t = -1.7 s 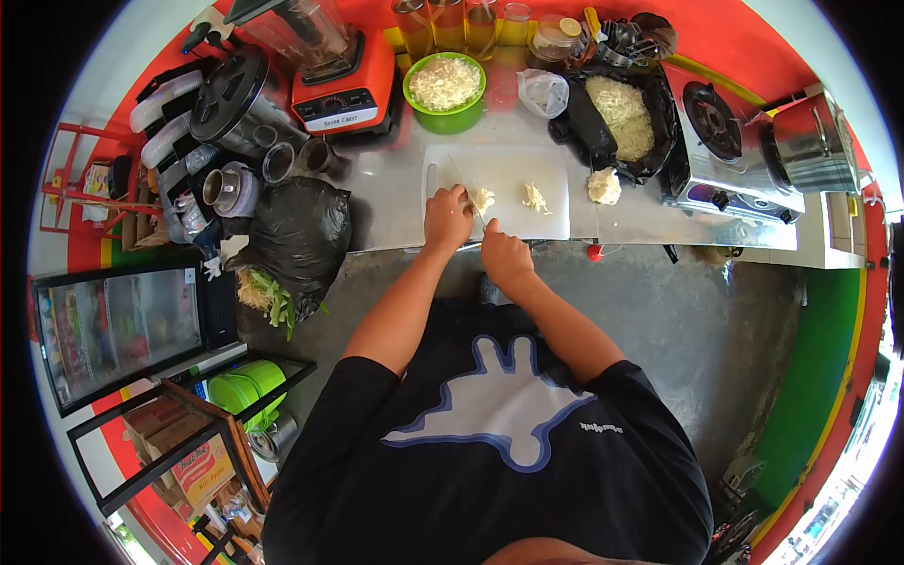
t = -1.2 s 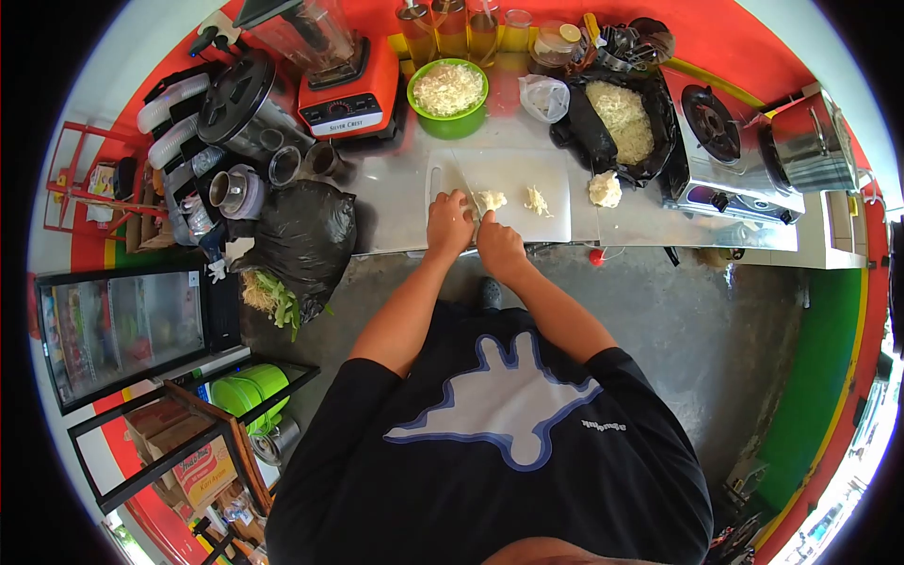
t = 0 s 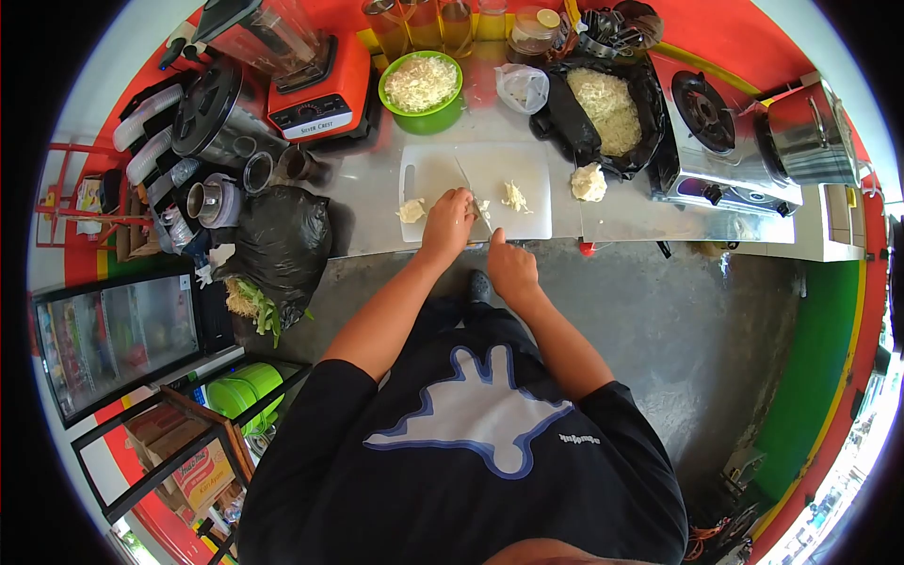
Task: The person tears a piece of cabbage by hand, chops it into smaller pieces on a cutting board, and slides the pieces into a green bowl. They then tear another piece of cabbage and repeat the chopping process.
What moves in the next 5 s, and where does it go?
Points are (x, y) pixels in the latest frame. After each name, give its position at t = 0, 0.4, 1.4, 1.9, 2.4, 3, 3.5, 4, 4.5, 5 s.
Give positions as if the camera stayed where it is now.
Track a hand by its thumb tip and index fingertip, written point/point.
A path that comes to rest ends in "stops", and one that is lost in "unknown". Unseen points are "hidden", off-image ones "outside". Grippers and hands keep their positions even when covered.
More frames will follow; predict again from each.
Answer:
kitchen knife: (475, 196) (475, 199) (472, 201) (473, 196) (489, 185) (467, 189) stops
right hand: (499, 254)/(504, 241) (492, 245)/(500, 235) (489, 253)/(495, 240) (488, 251)/(497, 238) (505, 234)/(514, 222) (494, 238)/(497, 222) (496, 247)/(497, 224) (495, 237)/(497, 216) stops

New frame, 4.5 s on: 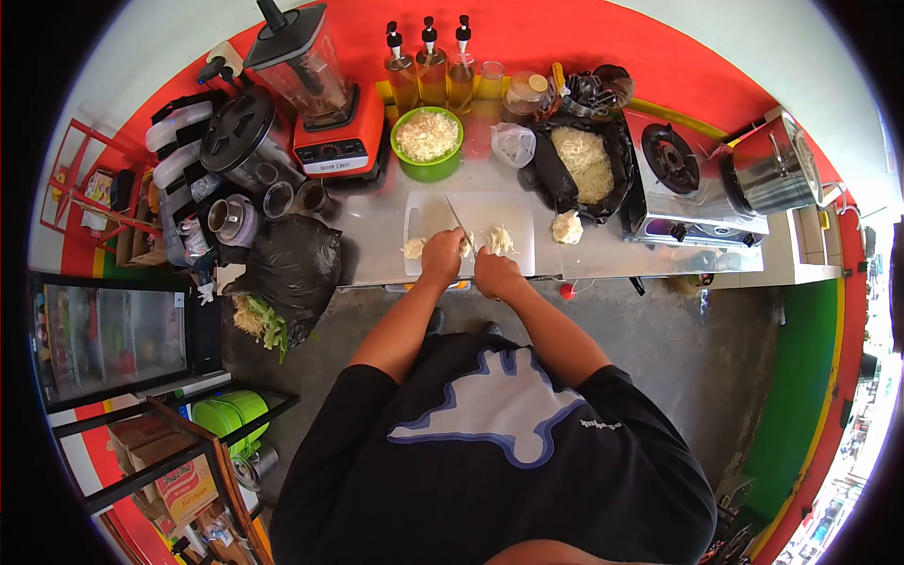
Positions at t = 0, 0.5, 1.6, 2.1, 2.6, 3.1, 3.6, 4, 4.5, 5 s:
kitchen knife: (462, 230) (463, 232) (462, 235) (463, 241) (466, 237) (479, 232) (472, 239) (471, 238) (472, 241) (480, 241)
left hand: (459, 240)/(460, 240) (459, 241)/(460, 240) (457, 243)/(460, 242) (457, 244)/(459, 243) (457, 247)/(460, 241) (462, 228)/(454, 220) (473, 245)/(470, 243) (466, 241)/(467, 239) (473, 247)/(472, 244) (469, 245)/(469, 237)
right hand: (488, 278)/(489, 258) (484, 276)/(488, 260) (485, 281)/(487, 267) (486, 285)/(488, 268) (483, 280)/(491, 266) (494, 276)/(504, 263) (493, 285)/(496, 268) (494, 285)/(495, 265) (496, 283)/(499, 269) (500, 284)/(503, 273)

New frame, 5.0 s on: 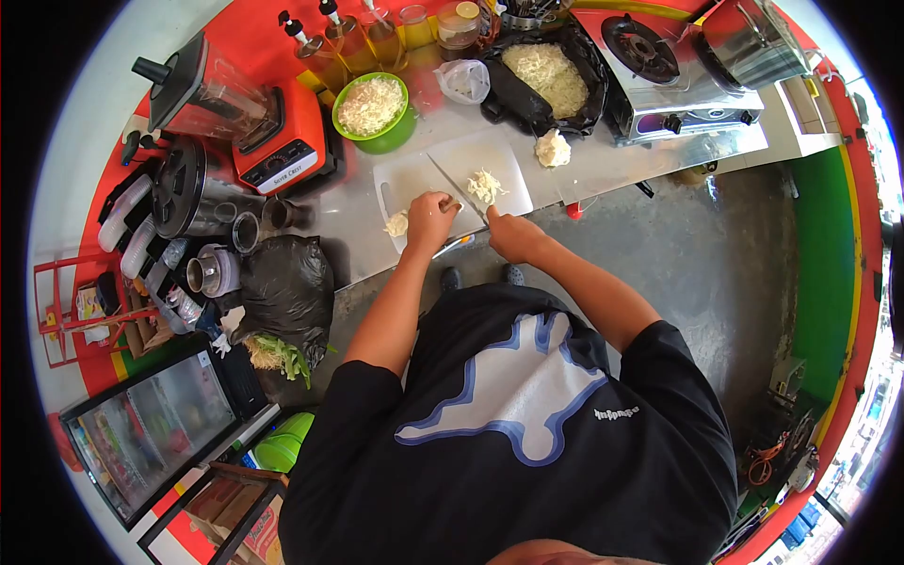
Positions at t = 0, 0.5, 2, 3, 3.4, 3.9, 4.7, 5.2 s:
kitchen knife: (462, 194) (456, 197) (452, 198) (453, 204) (452, 197) (449, 200) (448, 200) (443, 191)
right hand: (498, 233)/(498, 219) (494, 241)/(493, 223) (483, 235)/(485, 223) (482, 250)/(484, 235) (481, 243)/(484, 232) (478, 248)/(482, 236) (476, 247)/(480, 231) (472, 237)/(477, 219)

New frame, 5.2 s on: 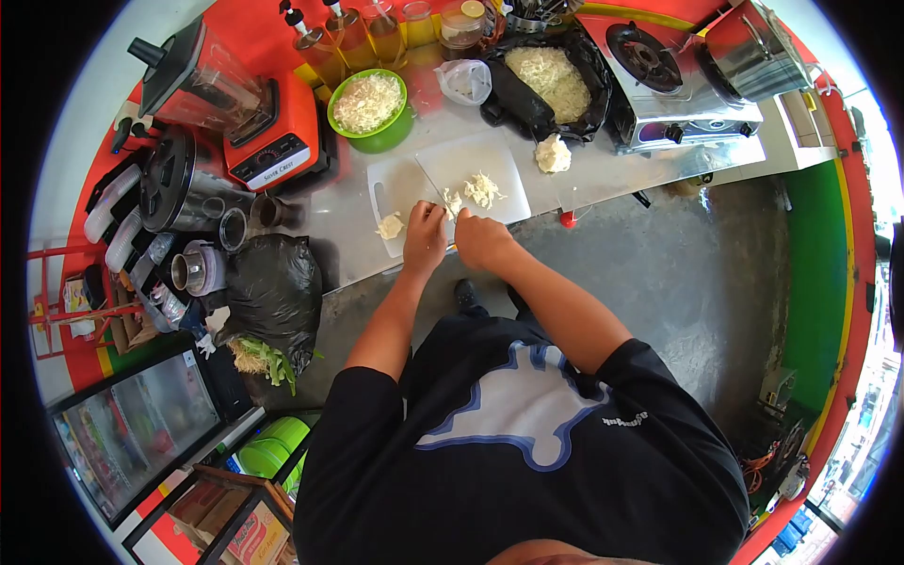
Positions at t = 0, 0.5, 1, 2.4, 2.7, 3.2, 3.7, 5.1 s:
kitchen knife: (439, 194) (446, 205) (441, 199) (435, 195) (441, 203) (439, 206) (430, 198) (462, 195)
pale cabbage chunk: (390, 227) (390, 227) (390, 227) (390, 227) (390, 227) (390, 227) (390, 227) (415, 216)
left hand: (444, 213)/(445, 212) (444, 214)/(444, 212) (444, 211)/(442, 211) (438, 211)/(439, 208) (438, 210)/(439, 207) (436, 215)/(437, 209) (435, 217)/(435, 211) (419, 213)/(409, 205)
right hand: (468, 242)/(473, 224) (472, 254)/(476, 240) (467, 254)/(471, 232) (473, 246)/(470, 222) (474, 255)/(472, 231) (470, 246)/(471, 228) (467, 242)/(467, 223) (489, 245)/(497, 225)

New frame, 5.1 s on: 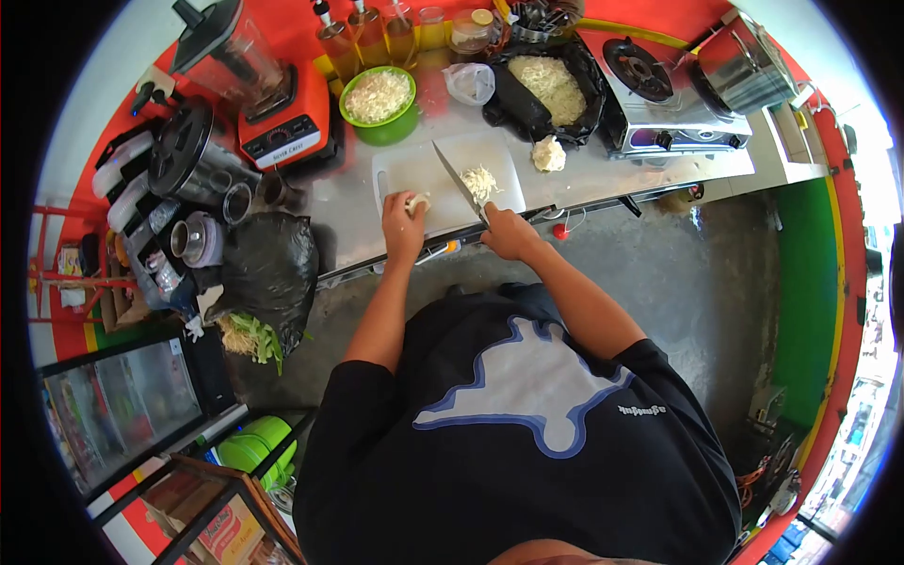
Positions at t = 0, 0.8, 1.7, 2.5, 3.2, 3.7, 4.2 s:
kitchen knife: (462, 185) (442, 192) (438, 198) (451, 171) (426, 198) (482, 186) (463, 196)
pale cabbage chunk: (415, 203) (435, 199) (437, 201) (440, 194) (406, 205) stops
left hand: (419, 200)/(411, 191) (434, 205)/(430, 191) (437, 207)/(433, 194) (420, 202)/(429, 185) (394, 192)/(389, 194) (445, 189)/(444, 190) (450, 198)/(449, 195)
right hand: (485, 233)/(493, 216) (465, 235)/(474, 220) (463, 235)/(467, 224) (474, 220)/(481, 201) (460, 237)/(462, 220) (501, 228)/(510, 215) (493, 239)/(498, 224)

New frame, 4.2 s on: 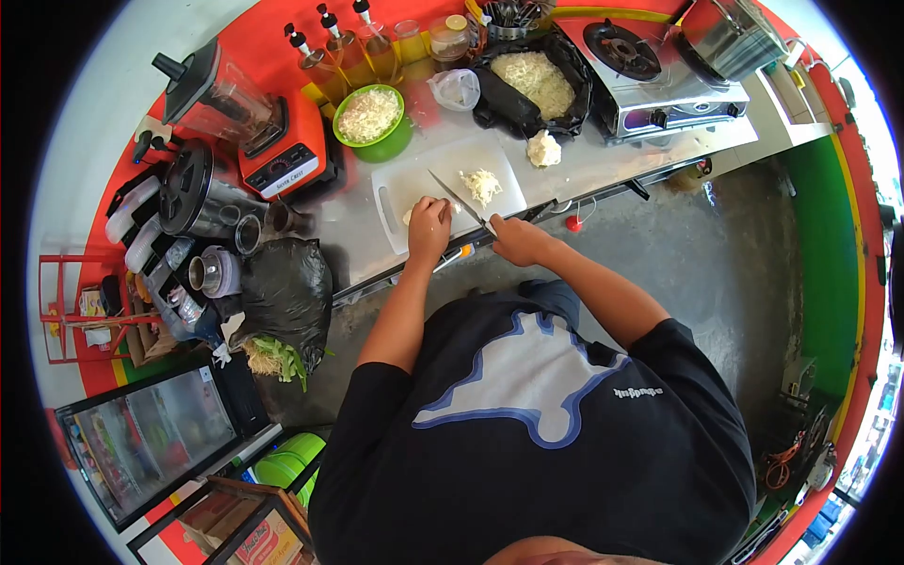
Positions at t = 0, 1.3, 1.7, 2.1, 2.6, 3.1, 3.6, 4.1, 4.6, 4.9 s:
kitchen knife: (462, 202) (447, 198) (446, 199) (445, 200) (440, 199) (440, 201) (440, 202) (434, 196) stops
right hand: (496, 241)/(500, 225) (480, 233)/(483, 223) (478, 236)/(481, 225) (471, 234)/(474, 221) (473, 242)/(475, 226) (474, 242)/(475, 226) (470, 238)/(469, 220) stops

